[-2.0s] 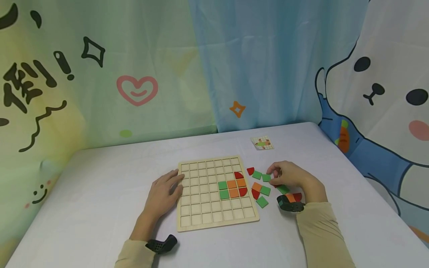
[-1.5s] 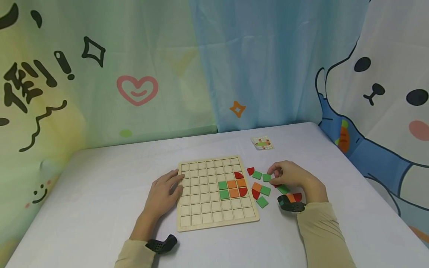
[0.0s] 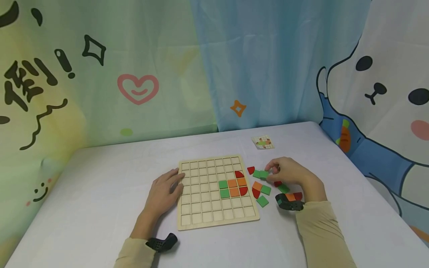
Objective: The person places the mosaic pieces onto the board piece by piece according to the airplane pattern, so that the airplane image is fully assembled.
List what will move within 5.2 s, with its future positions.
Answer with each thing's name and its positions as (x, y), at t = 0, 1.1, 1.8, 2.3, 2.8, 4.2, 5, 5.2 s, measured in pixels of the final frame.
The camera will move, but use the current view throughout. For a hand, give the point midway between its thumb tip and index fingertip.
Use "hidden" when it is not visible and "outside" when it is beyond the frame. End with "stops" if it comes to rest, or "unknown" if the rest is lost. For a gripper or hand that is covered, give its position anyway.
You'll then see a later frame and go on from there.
green square mosaic tile: (264, 174) (242, 174) (229, 175) (218, 181) (215, 185) stops
right hand: (270, 174) (249, 175) (234, 175) (224, 180) (221, 184) (220, 184) (223, 180) (239, 172)

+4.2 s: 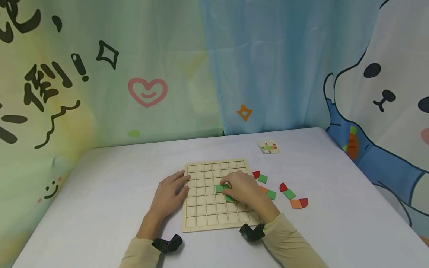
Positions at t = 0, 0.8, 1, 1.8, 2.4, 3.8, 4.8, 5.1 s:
right hand: (225, 187) (229, 183) (245, 176) (292, 189) stops

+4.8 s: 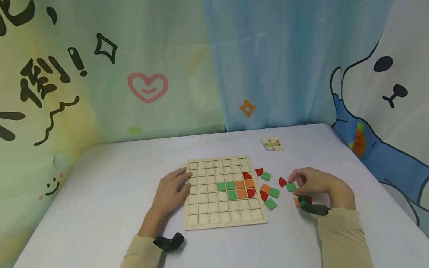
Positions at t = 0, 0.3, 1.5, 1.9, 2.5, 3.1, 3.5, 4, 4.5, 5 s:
green square mosaic tile: (292, 187) (291, 187) (292, 186) (292, 182) (288, 174) (278, 165) (267, 165) (256, 167) (246, 172) (234, 175)
right hand: (293, 187) (293, 188) (294, 186) (293, 182) (289, 172) (281, 164) (270, 164) (260, 166) (251, 170) (239, 173)

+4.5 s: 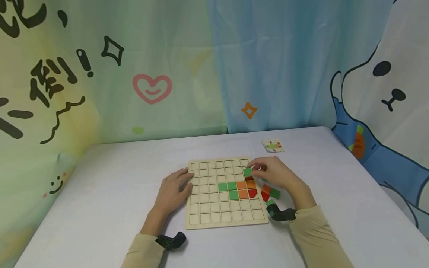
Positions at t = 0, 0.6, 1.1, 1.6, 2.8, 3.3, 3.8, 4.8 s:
green square mosaic tile: (247, 172) (236, 175) (224, 178) (218, 181) (215, 186) stops
right hand: (253, 171) (240, 173) (229, 176) (223, 179) (220, 184) stops

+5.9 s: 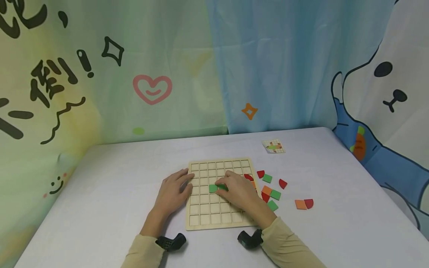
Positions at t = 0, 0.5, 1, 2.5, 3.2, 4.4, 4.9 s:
green square mosaic tile: (267, 179) (267, 179) (267, 179) (269, 178) (269, 177) (269, 174) (257, 176)
right hand: (221, 187) (221, 187) (232, 177) (272, 177) (274, 176) (273, 174) (262, 176)

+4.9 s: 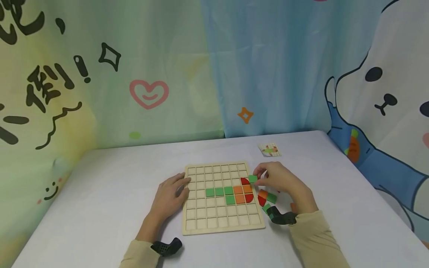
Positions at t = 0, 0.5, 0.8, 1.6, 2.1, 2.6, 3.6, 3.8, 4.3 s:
green square mosaic tile: (253, 179) (237, 184) (227, 190) (220, 198) stops
right hand: (258, 179) (243, 184) (234, 189) (226, 197) stops

